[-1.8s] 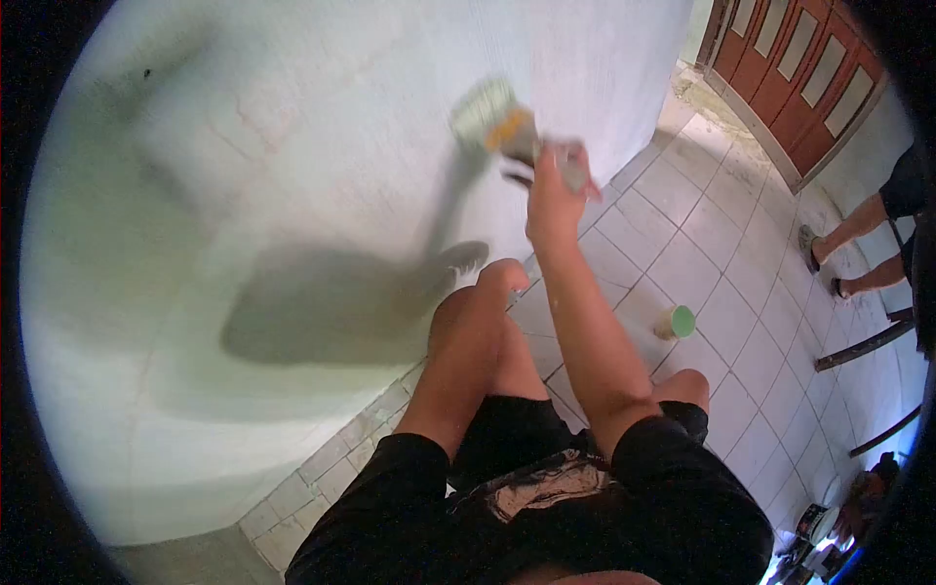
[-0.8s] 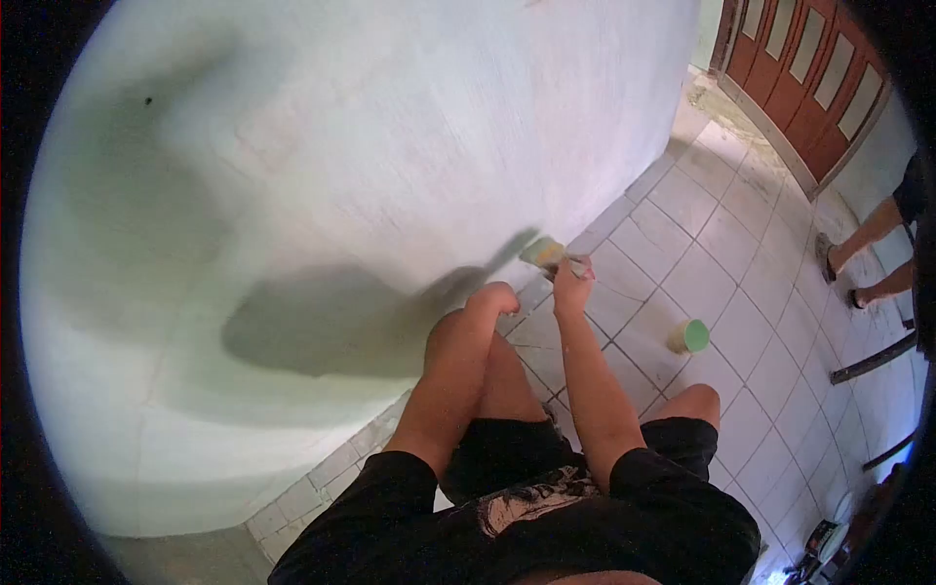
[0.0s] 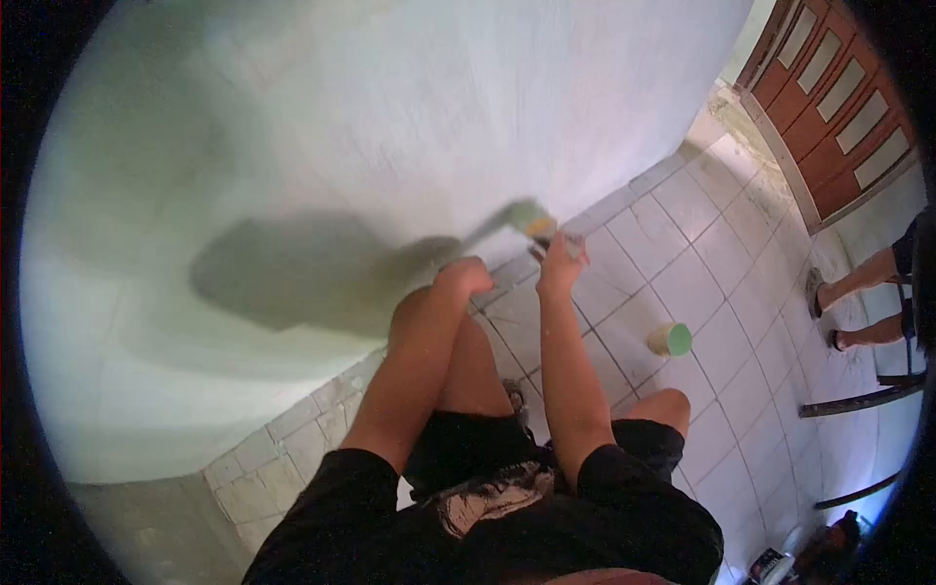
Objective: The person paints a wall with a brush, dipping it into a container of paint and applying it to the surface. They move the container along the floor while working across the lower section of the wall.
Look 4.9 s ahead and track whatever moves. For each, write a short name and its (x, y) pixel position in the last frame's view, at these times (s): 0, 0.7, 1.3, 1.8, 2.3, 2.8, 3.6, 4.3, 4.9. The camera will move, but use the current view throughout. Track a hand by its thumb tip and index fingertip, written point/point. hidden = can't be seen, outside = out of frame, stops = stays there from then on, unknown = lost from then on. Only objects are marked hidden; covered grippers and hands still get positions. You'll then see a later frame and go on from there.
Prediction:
paintbrush with yellow band: (544, 230) (580, 74) (704, 0) (551, 236) (558, 159) (545, 255) (536, 240) (531, 244) (541, 261)
left hand: (489, 286)/(475, 280) (498, 289)/(488, 282) (502, 287)/(494, 281) (494, 293)/(484, 284) (492, 288)/(480, 279) (493, 301)/(482, 297) (506, 302)/(492, 292) stops
right hand: (558, 224)/(568, 219) (614, 95)/(617, 92) outside (557, 230)/(559, 235) (577, 180)/(584, 181) (551, 259)/(553, 262) (542, 241)/(545, 241) (540, 249)/(543, 250) (546, 262)/(548, 264)

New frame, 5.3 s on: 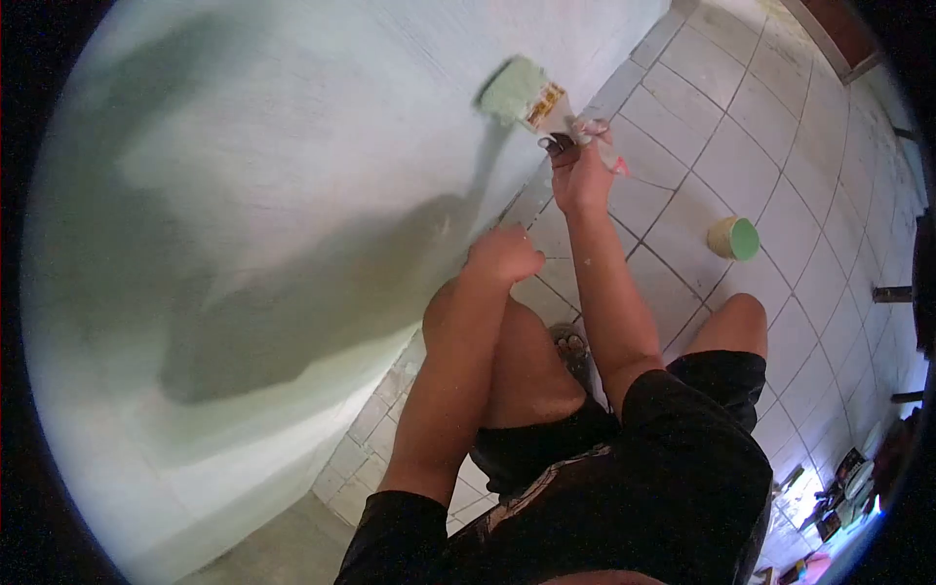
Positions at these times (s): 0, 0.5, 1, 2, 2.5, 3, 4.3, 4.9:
paintbrush with yellow band: (547, 108) (554, 161) (555, 180) (537, 144) outside (484, 81) hidden (448, 57)
left hand: (530, 259)/(517, 248) (515, 265)/(506, 254) (521, 261)/(506, 254) (519, 258)/(514, 251) (538, 251)/(531, 249) (567, 223)/(560, 219) (547, 233)/(539, 224) (547, 234)/(533, 231)
right hand: (577, 131)/(582, 127) (569, 164)/(575, 161) (566, 181)/(569, 184) (558, 152)/(566, 147) outside (524, 79)/(531, 76) unknown

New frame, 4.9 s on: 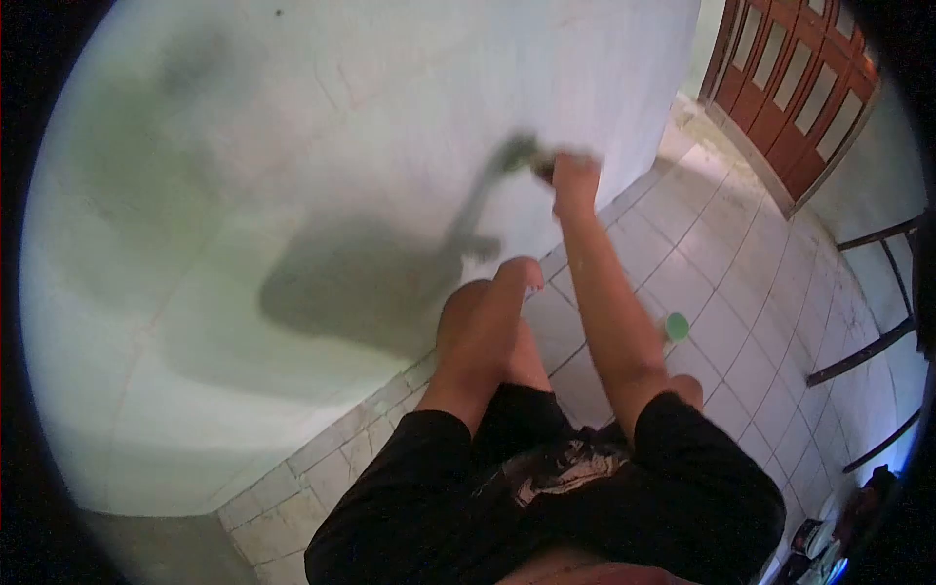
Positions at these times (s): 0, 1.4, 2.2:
paintbrush with yellow band: (541, 159) (751, 368) (798, 215)
left hand: (542, 289)/(531, 288) (625, 302)/(615, 300) (652, 298)/(644, 289)
right hand: (562, 151)/(570, 151) (766, 380)/(760, 376) (816, 217)/(815, 213)

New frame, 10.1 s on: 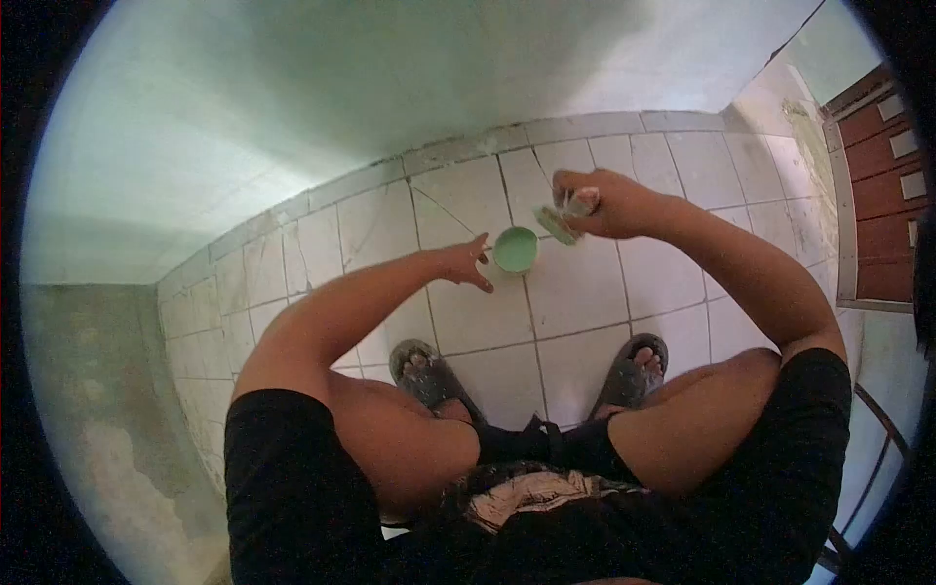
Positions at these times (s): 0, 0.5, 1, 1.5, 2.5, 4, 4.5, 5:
paintbrush with yellow band: (565, 215) (528, 220) (514, 244) (507, 252) (514, 257) (522, 251) (530, 246) (539, 230)
left hand: (493, 291)/(482, 234) (478, 272)/(485, 219) (458, 271)/(481, 223) (454, 277)/(485, 231) (458, 276)/(488, 232) (479, 263)/(511, 233) (476, 265)/(506, 231) (476, 263)/(499, 220)
right hand: (567, 223)/(571, 202) (547, 216)/(547, 206) (532, 245)/(521, 240) (524, 255)/(509, 259) (532, 262)/(515, 259) (548, 261)/(528, 258) (563, 261)/(530, 259) (565, 227)/(558, 219)

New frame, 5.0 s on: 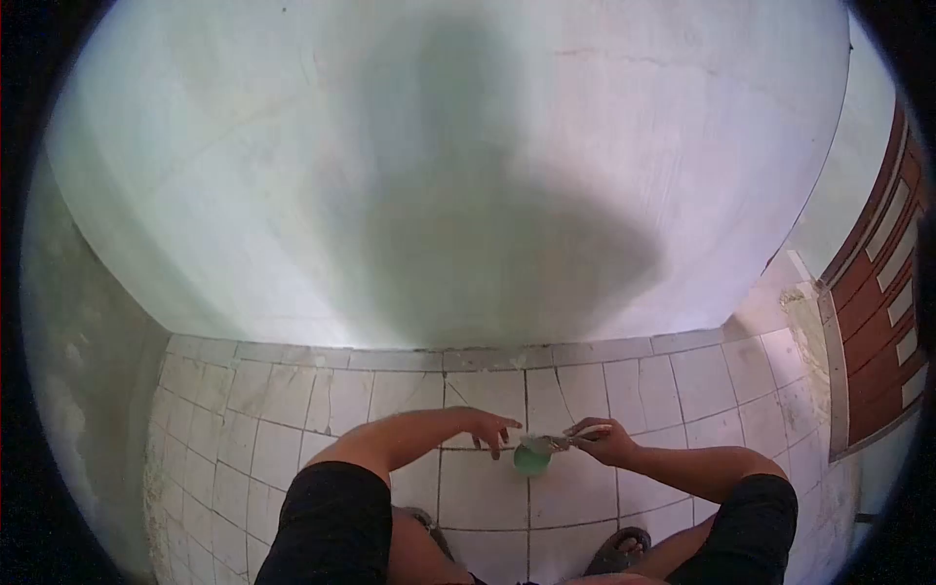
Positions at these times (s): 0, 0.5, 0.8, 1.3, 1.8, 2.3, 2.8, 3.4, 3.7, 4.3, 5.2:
paintbrush with yellow band: (554, 442) (563, 443) (569, 440) (564, 443) (563, 453) (557, 448) (540, 445) stops
left hand: (495, 458)/(519, 426) (490, 466)/(513, 437) (490, 465)/(513, 436) (483, 471)/(506, 441) (486, 470)/(509, 440) (488, 471)/(513, 443) (500, 470)/(518, 448) (498, 473)/(517, 447) (496, 474)/(514, 448) (496, 477)/(515, 443) (525, 477)/(516, 431)
right hand: (575, 442)/(571, 435) (588, 434)/(589, 433) (593, 431)/(591, 427) (587, 430)/(586, 428) (585, 437)/(581, 438) (581, 430)/(576, 432) (544, 443)/(547, 441) (549, 453)/(547, 445) (554, 451)/(549, 442) (559, 459)/(546, 458) (543, 449)/(537, 445)

